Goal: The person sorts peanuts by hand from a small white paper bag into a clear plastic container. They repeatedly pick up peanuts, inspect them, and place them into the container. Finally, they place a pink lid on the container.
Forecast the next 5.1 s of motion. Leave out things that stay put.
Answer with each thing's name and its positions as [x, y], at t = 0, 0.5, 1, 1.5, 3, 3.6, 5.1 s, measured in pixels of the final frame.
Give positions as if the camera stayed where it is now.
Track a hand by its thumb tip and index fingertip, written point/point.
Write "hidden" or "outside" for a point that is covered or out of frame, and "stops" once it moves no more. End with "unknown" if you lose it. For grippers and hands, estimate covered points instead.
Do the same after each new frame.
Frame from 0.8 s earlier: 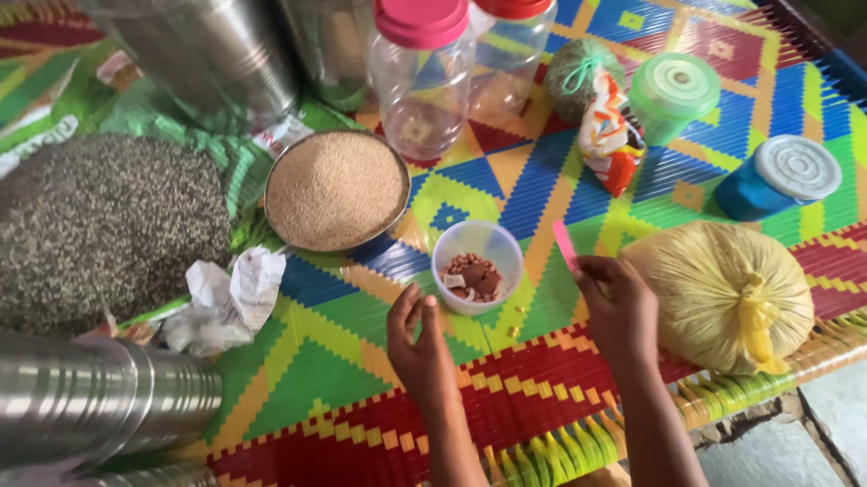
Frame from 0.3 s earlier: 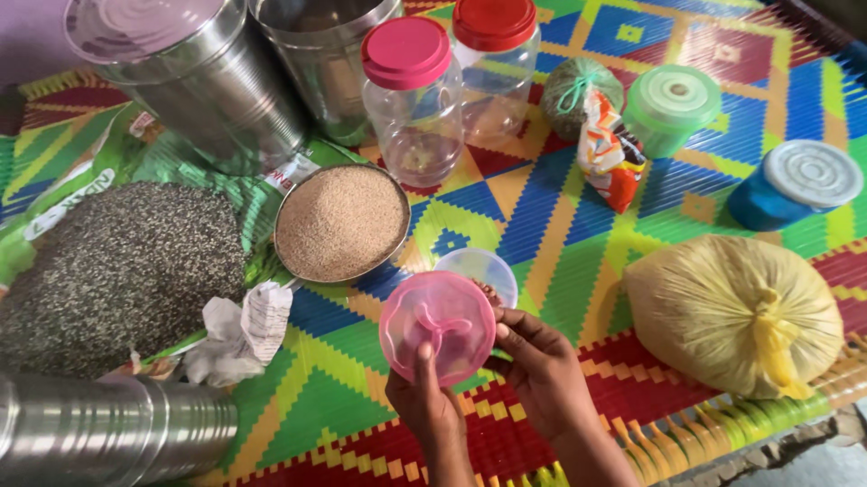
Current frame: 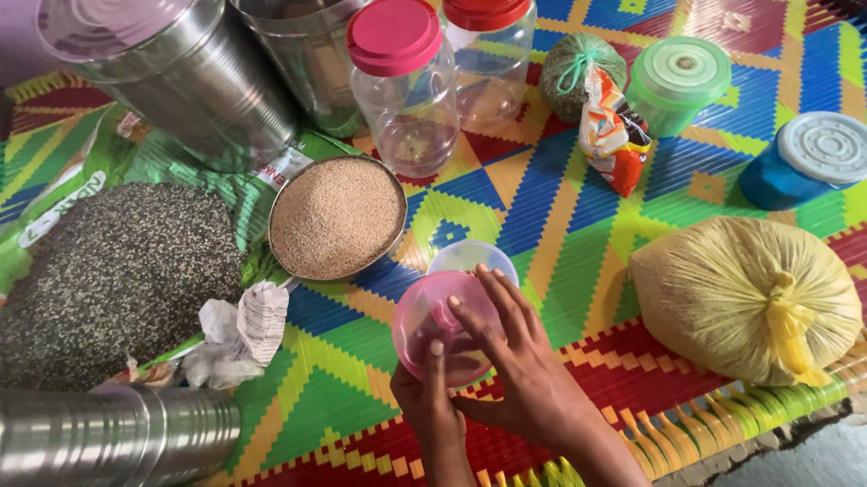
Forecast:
pink plastic lid: [448, 329] [504, 287] [474, 300] [470, 310] [504, 313] [514, 317] [488, 312]
small clear plastic container of peanuts: [474, 268] [474, 268] [441, 304] [450, 322] [480, 321] stops
left hand: [438, 344]/[437, 322] [421, 343]/[398, 323] [497, 336]/[424, 289] [494, 342]/[421, 301] [518, 344]/[456, 292] [525, 350]/[478, 294] [519, 353]/[451, 292]
right hand: [459, 401]/[454, 301] [483, 340]/[516, 258] [466, 355]/[481, 271] [461, 369]/[476, 283] [507, 327]/[508, 301] [513, 311]/[526, 306] [502, 334]/[492, 314]

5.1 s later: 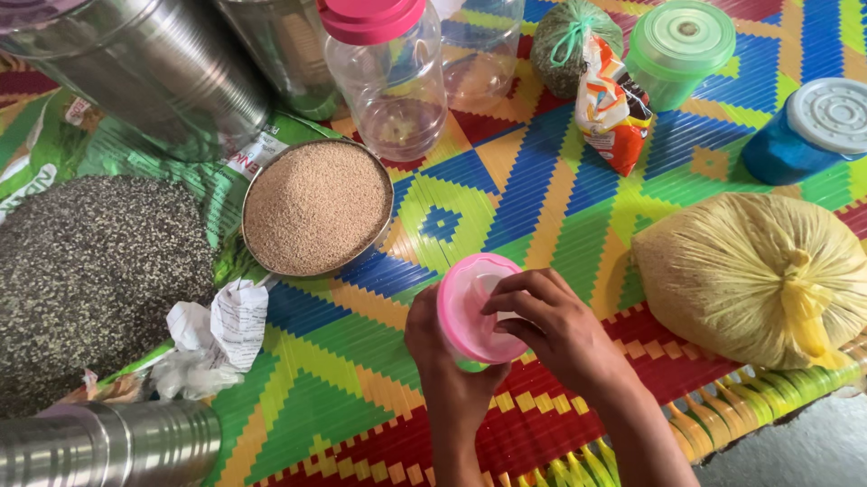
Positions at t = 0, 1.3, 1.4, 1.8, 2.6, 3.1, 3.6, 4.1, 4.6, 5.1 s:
pink plastic lid: [485, 308] [500, 305] [495, 306] [496, 300] [485, 314] [386, 333] [361, 393] [369, 418] [422, 382] [411, 379]
small clear plastic container of peanuts: [477, 319] [479, 316] [475, 317] [480, 313] [477, 326] [459, 332] [434, 379] [448, 428] [482, 389] [472, 376]
left hand: [519, 349]/[444, 288] [518, 349]/[460, 285] [520, 348]/[452, 287] [524, 345]/[446, 290] [539, 351]/[455, 298] [456, 383]/[399, 327] [363, 419]/[288, 367] [406, 427]/[349, 362] [481, 414]/[418, 342] [467, 414]/[417, 341]
right hand: [501, 331]/[489, 311] [504, 308]/[513, 296] [495, 312]/[505, 297] [505, 315]/[494, 279] [479, 328]/[485, 308] [535, 304]/[481, 267] [470, 355]/[462, 294] [501, 420]/[490, 341] [540, 359]/[508, 332] [521, 326]/[461, 324]

